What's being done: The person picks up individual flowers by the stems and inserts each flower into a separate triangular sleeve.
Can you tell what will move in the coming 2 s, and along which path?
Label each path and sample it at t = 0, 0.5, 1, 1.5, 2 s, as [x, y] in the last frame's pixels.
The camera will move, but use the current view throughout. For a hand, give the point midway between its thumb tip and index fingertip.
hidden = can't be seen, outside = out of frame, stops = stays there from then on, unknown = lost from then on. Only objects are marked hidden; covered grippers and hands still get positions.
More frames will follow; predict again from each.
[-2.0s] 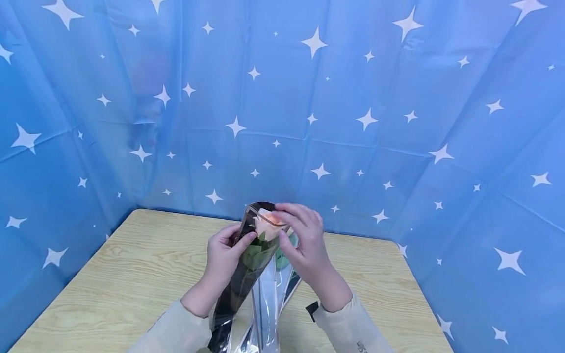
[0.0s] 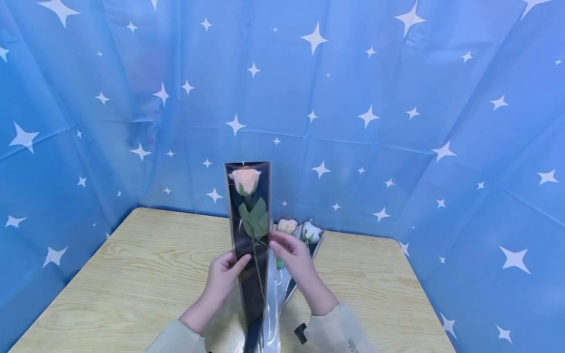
pale pink rose in black sleeve: [253, 245] [252, 255] [253, 270] [250, 278] [247, 278]
left hand: [257, 258] [257, 262] [252, 267] [249, 274] [245, 281]
right hand: [277, 238] [272, 261] [271, 269] [270, 275] [271, 287]

